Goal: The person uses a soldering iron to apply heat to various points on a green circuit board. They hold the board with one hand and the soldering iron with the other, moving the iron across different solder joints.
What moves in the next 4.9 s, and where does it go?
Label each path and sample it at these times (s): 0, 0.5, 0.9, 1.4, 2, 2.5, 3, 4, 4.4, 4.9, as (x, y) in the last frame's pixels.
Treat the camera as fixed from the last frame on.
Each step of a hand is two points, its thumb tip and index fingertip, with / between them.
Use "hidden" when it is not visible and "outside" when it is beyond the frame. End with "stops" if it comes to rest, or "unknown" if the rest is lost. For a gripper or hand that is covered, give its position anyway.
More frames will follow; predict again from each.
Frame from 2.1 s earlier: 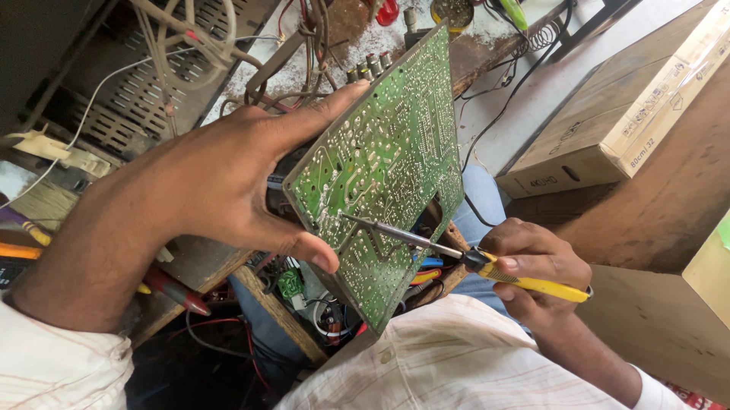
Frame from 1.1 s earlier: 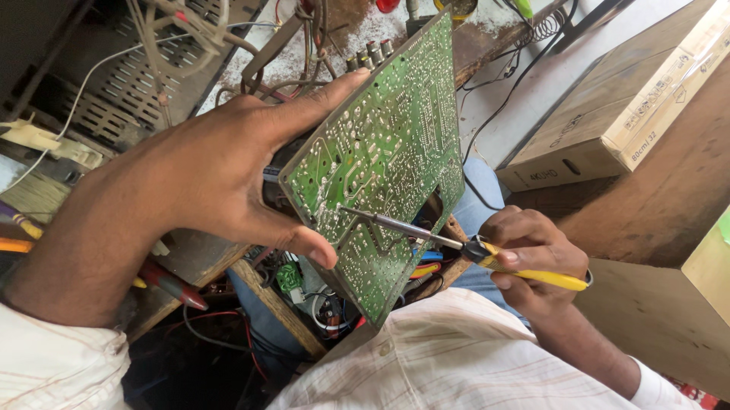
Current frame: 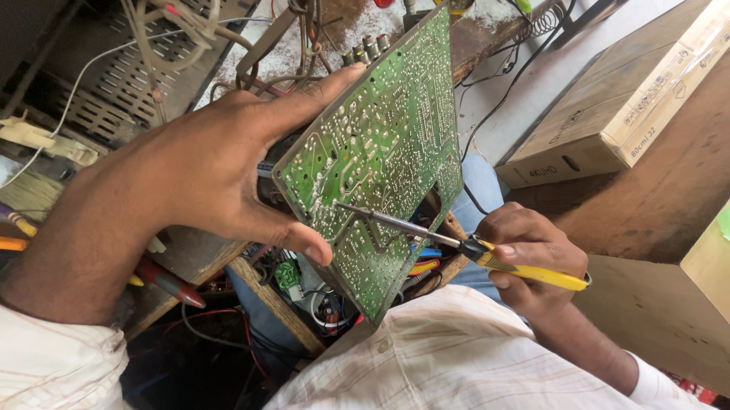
left hand: (319, 271)/(364, 65) (323, 275)/(369, 66) (317, 272)/(359, 70) (321, 273)/(361, 64) (321, 266)/(354, 72) (313, 266)/(350, 72) (316, 265)/(341, 83) (314, 269)/(352, 74) stops

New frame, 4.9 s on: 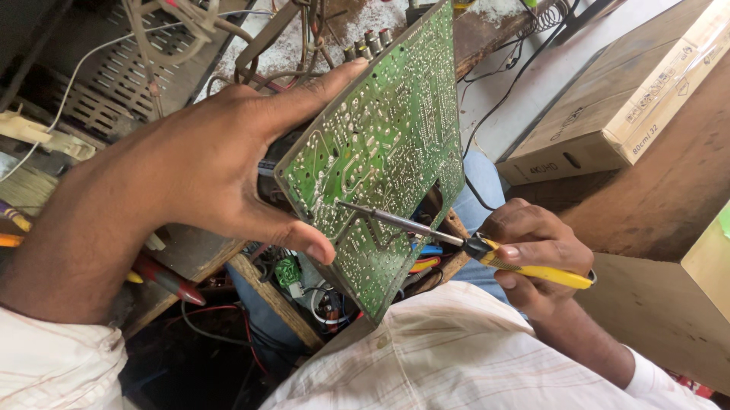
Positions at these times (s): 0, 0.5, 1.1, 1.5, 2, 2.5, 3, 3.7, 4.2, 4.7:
yellow-handled soldering iron: (472, 247) (476, 239) (476, 238) (473, 225) (469, 227) (469, 226) (470, 224) (466, 236) stops
right hand: (500, 279)/(503, 252) (509, 272)/(507, 242) (508, 272)/(507, 238) (503, 267)/(508, 224) (501, 265)/(505, 222) (501, 264)/(505, 222) (507, 262)/(506, 213) (500, 275)/(502, 235) (503, 273)/(505, 230) (494, 273)/(497, 233)

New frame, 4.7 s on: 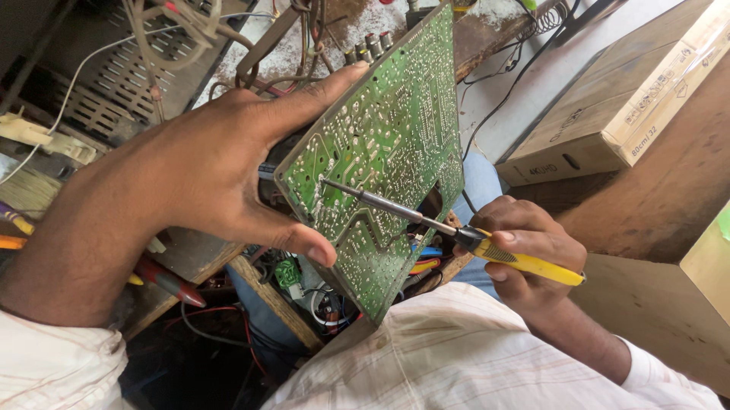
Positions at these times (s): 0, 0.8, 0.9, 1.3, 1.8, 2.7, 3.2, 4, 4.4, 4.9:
yellow-handled soldering iron: (464, 237) (467, 239) (467, 239) (469, 243) (468, 244) (470, 238) (476, 232) (468, 252) (464, 249) (476, 256)
right hand: (494, 274)/(497, 234) (496, 276)/(501, 236) (498, 276)/(504, 236) (502, 283)/(505, 236) (500, 282)/(506, 235) (499, 273)/(508, 235) (511, 272)/(512, 221) (492, 276)/(504, 247) (490, 279)/(504, 253) (514, 286)/(518, 263)

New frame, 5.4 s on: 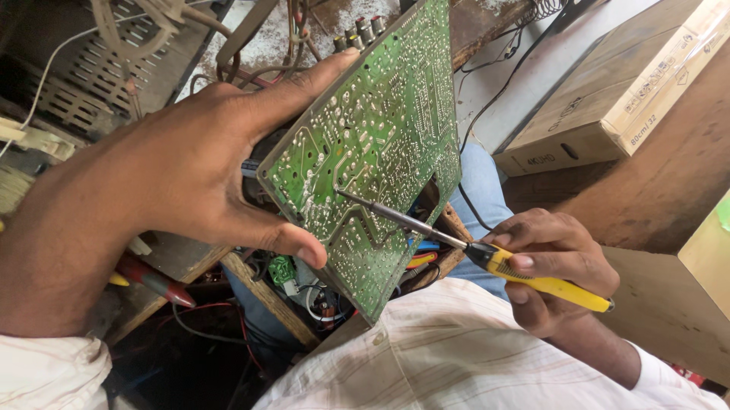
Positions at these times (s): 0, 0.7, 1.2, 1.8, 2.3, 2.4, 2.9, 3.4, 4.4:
green circuit board: (371, 153) (370, 156) (368, 153) (377, 149) (376, 147) (379, 142) (355, 163) (363, 157) (367, 170)
yellow-handled soldering iron: (477, 253) (478, 249) (477, 258) outside outside outside (582, 153) (461, 229) (455, 253)
left hand: (314, 269)/(357, 57) (311, 265)/(352, 62) (320, 271)/(367, 46) (311, 258)/(341, 47) (312, 255)/(344, 45) (313, 256)/(351, 37) (298, 261)/(318, 53) (277, 253)/(287, 107) (286, 269)/(328, 119)
right hand: (514, 281)/(516, 257) (518, 285)/(522, 257) (505, 280)/(520, 265) (562, 26)/outside (543, 5)/outside (544, 4)/outside (607, 197)/(627, 160) (496, 260)/(505, 236) (481, 269)/(490, 273)

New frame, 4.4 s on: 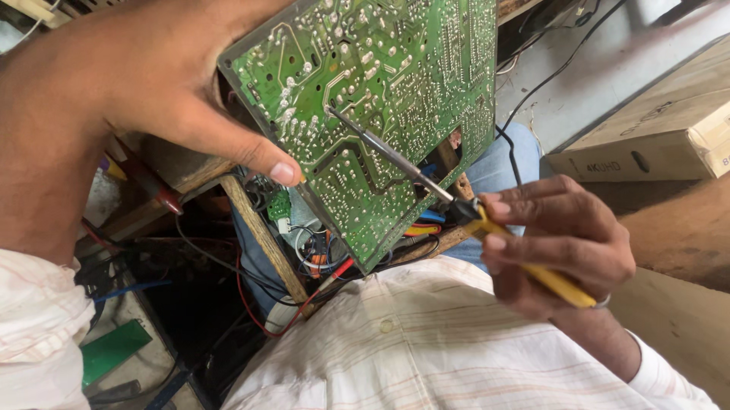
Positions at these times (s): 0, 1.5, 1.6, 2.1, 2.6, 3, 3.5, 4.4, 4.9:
left hand: (278, 179)/(351, 18) (278, 182)/(350, 20) (279, 181)/(347, 21) (279, 178)/(340, 38) (274, 175)/(320, 31) (273, 180)/(304, 41) (276, 181)/(310, 48) (272, 178)/(316, 38) (274, 175)/(320, 41)
right hand: (487, 234)/(495, 238) (493, 251)/(504, 245) (489, 250)/(501, 243) (486, 245)/(495, 245) (486, 242)/(495, 240) (490, 240)/(497, 239) (484, 245)/(490, 242) (484, 243)/(490, 242) (474, 249)/(484, 244)

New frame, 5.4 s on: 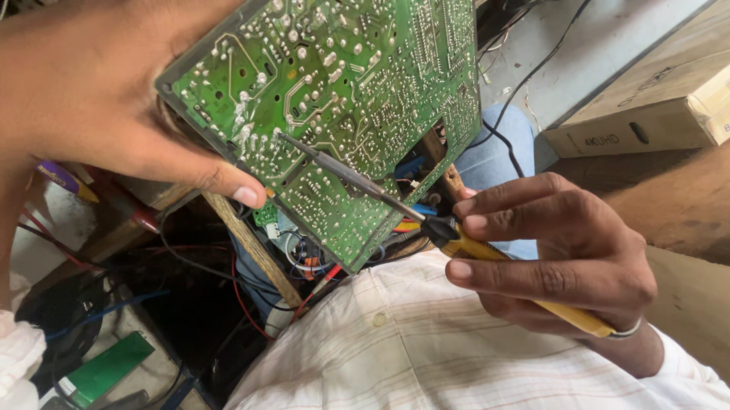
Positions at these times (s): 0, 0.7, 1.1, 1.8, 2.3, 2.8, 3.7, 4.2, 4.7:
green circuit board: (346, 91) (348, 88) (348, 93) (350, 95) (349, 95) (349, 93) (347, 93) (349, 97) (354, 104)
yellow-handled soldering iron: (437, 230) (437, 231) (437, 230) (449, 226) (447, 220) (449, 213) (439, 226) (451, 207) (442, 202)
left hand: (242, 195)/(298, 37) (244, 196)/(301, 11) (247, 198)/outside (257, 204)/outside (254, 203)/outside (250, 202)/outside (246, 198)/(319, 4) (250, 203)/outside (262, 208)/outside
right hand: (454, 268)/(466, 264) (442, 270)/(451, 268) (456, 270)/(466, 266) (469, 258)/(484, 253) (468, 250)/(479, 247) (475, 243)/(484, 235) (461, 253)/(474, 251) (467, 241)/(485, 236) (463, 239)/(477, 231)

